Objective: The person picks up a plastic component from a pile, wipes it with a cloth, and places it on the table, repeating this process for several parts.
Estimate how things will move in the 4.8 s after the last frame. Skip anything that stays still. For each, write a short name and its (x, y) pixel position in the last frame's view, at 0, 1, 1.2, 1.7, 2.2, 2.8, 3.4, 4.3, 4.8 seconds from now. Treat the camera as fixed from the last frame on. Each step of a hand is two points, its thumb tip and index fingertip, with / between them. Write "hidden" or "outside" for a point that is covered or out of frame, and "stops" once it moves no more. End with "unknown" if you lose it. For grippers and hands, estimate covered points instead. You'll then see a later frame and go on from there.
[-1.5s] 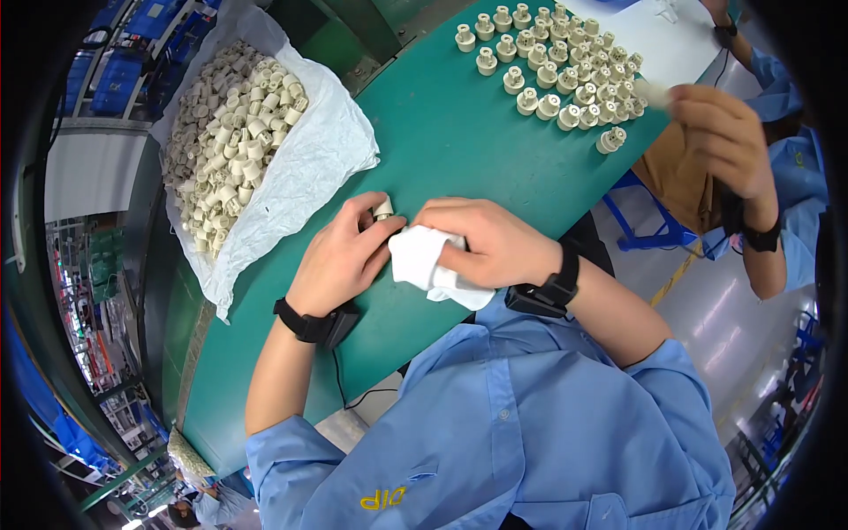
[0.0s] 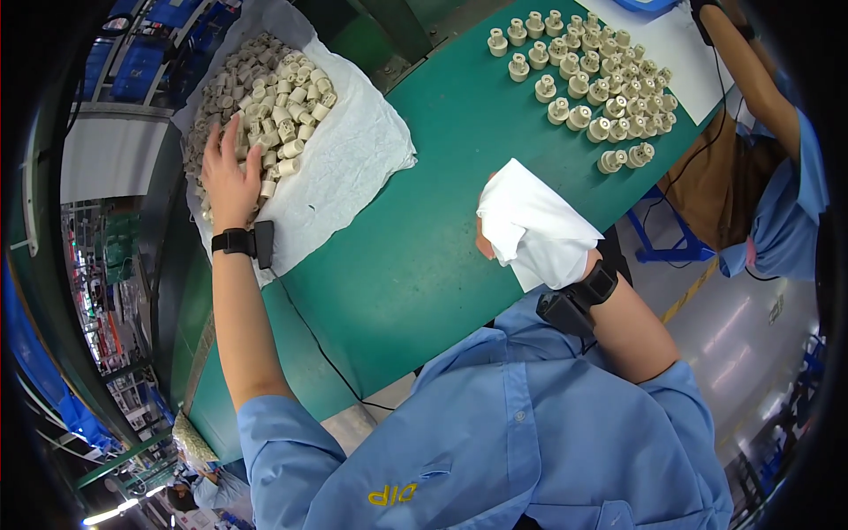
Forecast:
white wiping cloth: (533, 225) (518, 238) (506, 240) (499, 253) (504, 247) (497, 258) (497, 259) (504, 251) (506, 248)
handful of cream plastic components: (522, 57) (522, 57) (522, 57) (543, 55) (538, 51) (553, 53) (553, 49) (542, 47) (479, 3)
left hand: (260, 147)/(238, 117) (497, 98)/(513, 33) (524, 85)/(551, 27) (541, 88)/(580, 39) (549, 75)/(566, 20) (560, 70)/(587, 25) (566, 66)/(578, 23) (558, 61)/(557, 34) (511, 20)/outside
right hand: (505, 200)/(488, 201) (491, 211)/(465, 213) (479, 212)/(454, 215) (465, 234)/(455, 241) (470, 228)/(461, 240) (460, 235)/(459, 244) (463, 237)/(449, 243) (472, 230)/(457, 235) (475, 218)/(463, 230)

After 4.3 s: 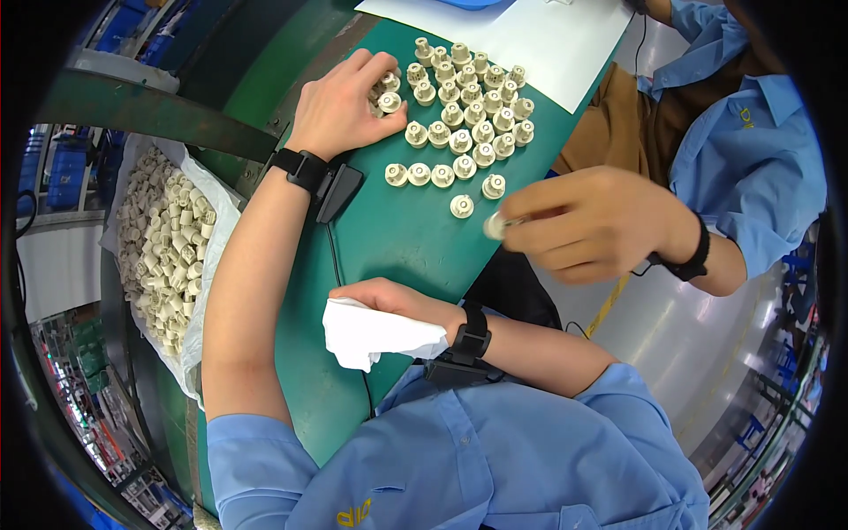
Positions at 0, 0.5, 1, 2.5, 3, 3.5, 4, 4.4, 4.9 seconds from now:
white wiping cloth: (375, 334) (376, 331) (379, 328) (380, 324) (382, 328) (378, 331) (396, 386) stops
handful of cream plastic components: (386, 93) (299, 84) (122, 224) hidden hidden hidden hidden hidden hidden
left hand: (401, 105)/(394, 76) (327, 94)/(307, 64) (136, 212)/(119, 206) (130, 251)/(113, 233) (156, 223)/(146, 198) (178, 253)/(162, 204) (446, 263)/(476, 226) (427, 208)/(441, 185) (329, 233)/(335, 223)
right hand: (337, 327)/(330, 331) (338, 315)/(333, 327) (344, 315)/(346, 323) (343, 312)/(345, 316) (344, 322)/(346, 323) (343, 321)/(336, 325) (370, 374)/(380, 361) (368, 377)/(381, 362) (372, 376)/(387, 362)

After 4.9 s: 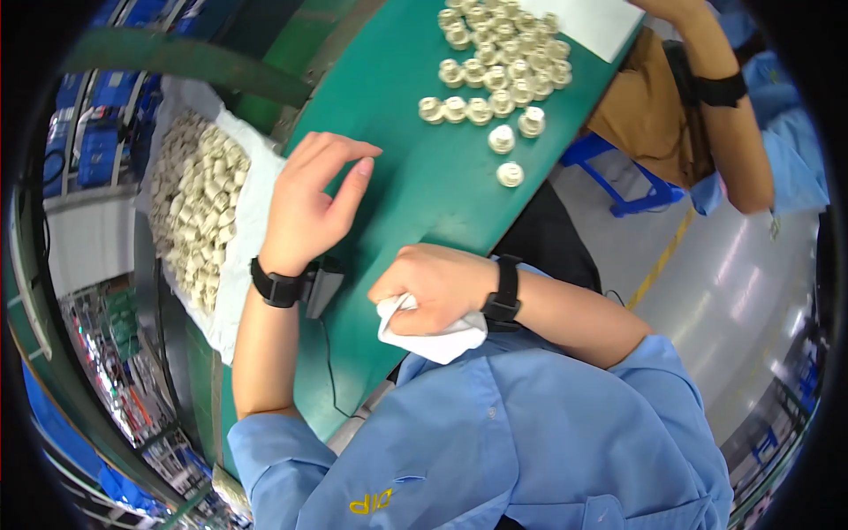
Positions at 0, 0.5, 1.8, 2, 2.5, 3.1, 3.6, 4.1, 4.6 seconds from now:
left hand: (364, 166)/(370, 156) (182, 208)/(172, 197) (174, 200)/(164, 183) (169, 205)/(163, 194) (201, 197)/(188, 175) (186, 196)/(189, 183) (144, 240)/(145, 228) (227, 258)/(225, 246) (218, 270)/(210, 267)
right hand: (401, 319)/(418, 306) (415, 316)/(427, 299) (423, 310)/(435, 287) (423, 311)/(434, 290) unknown

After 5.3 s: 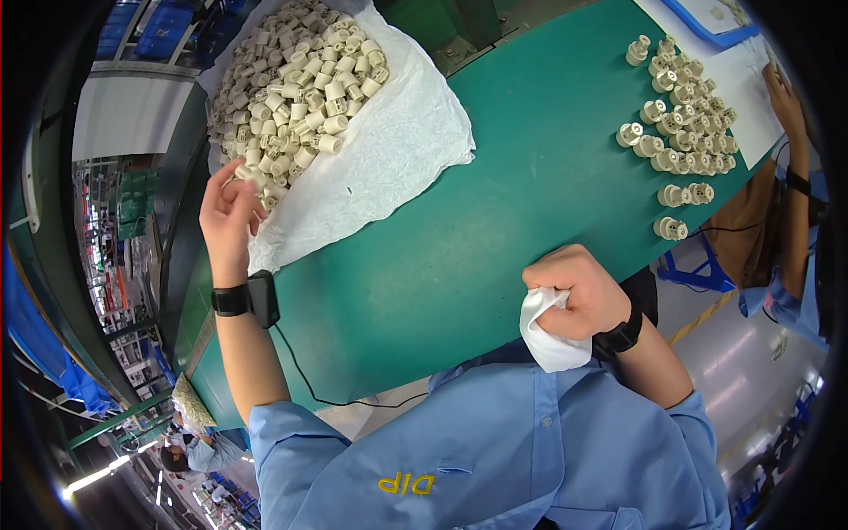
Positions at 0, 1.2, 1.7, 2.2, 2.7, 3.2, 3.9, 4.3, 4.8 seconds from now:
cream plastic component: (330, 143) (330, 143) (324, 149) (223, 155) hidden hidden hidden hidden hidden
left hand: (254, 184)/(248, 164) (306, 168)/(303, 148) (334, 156)/(323, 141) (231, 156)/(209, 151) (233, 160)/(217, 151) (290, 129)/(282, 95) (288, 141)/(277, 112) (288, 143)/(277, 129) (283, 133)/(281, 113)

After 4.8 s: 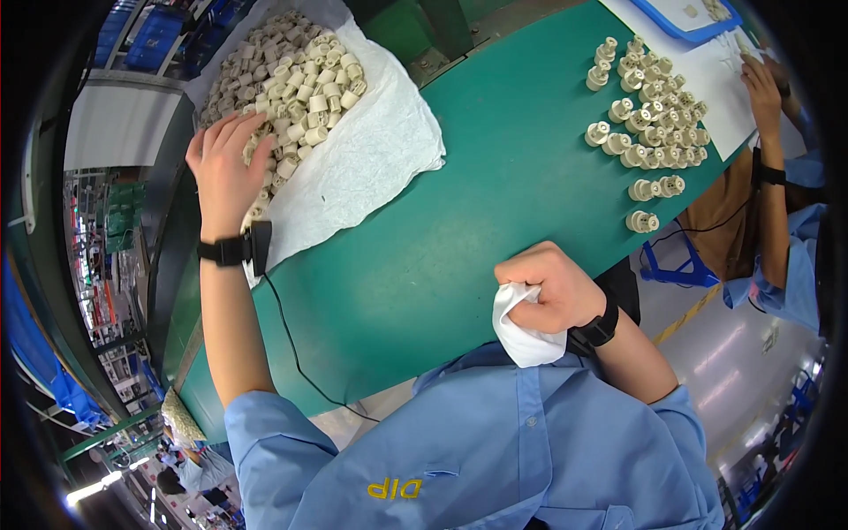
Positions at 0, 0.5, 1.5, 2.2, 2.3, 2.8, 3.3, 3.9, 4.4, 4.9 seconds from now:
white wiping cloth: (523, 327) (486, 275) (463, 296) (474, 302) (474, 304) (473, 302) stops
left hand: (270, 143)/(267, 124) (494, 277)/(507, 229) (492, 311)/(452, 299) (501, 311)/(463, 304) (502, 312)/(462, 304) (501, 309)/(454, 301) stops
right hand: (514, 306)/(531, 296) (480, 265)/(471, 264) (654, 198)/(656, 233) (645, 203)/(655, 233) (643, 205)/(653, 233) (645, 202)/(651, 232) (682, 161)/(678, 210) (675, 159)/(678, 208) (666, 162)/(677, 204) (658, 161)/(678, 207)

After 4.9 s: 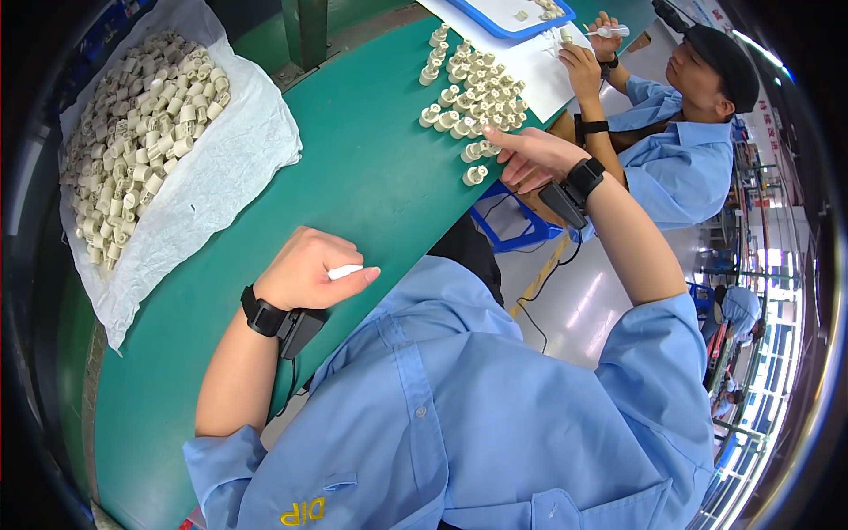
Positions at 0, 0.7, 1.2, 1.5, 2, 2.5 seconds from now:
right hand: (484, 128)/(506, 166) (474, 136)/(509, 167) (472, 138)/(505, 168) (484, 140)/(510, 166) (467, 172)/(488, 139) (466, 161)/(480, 146)

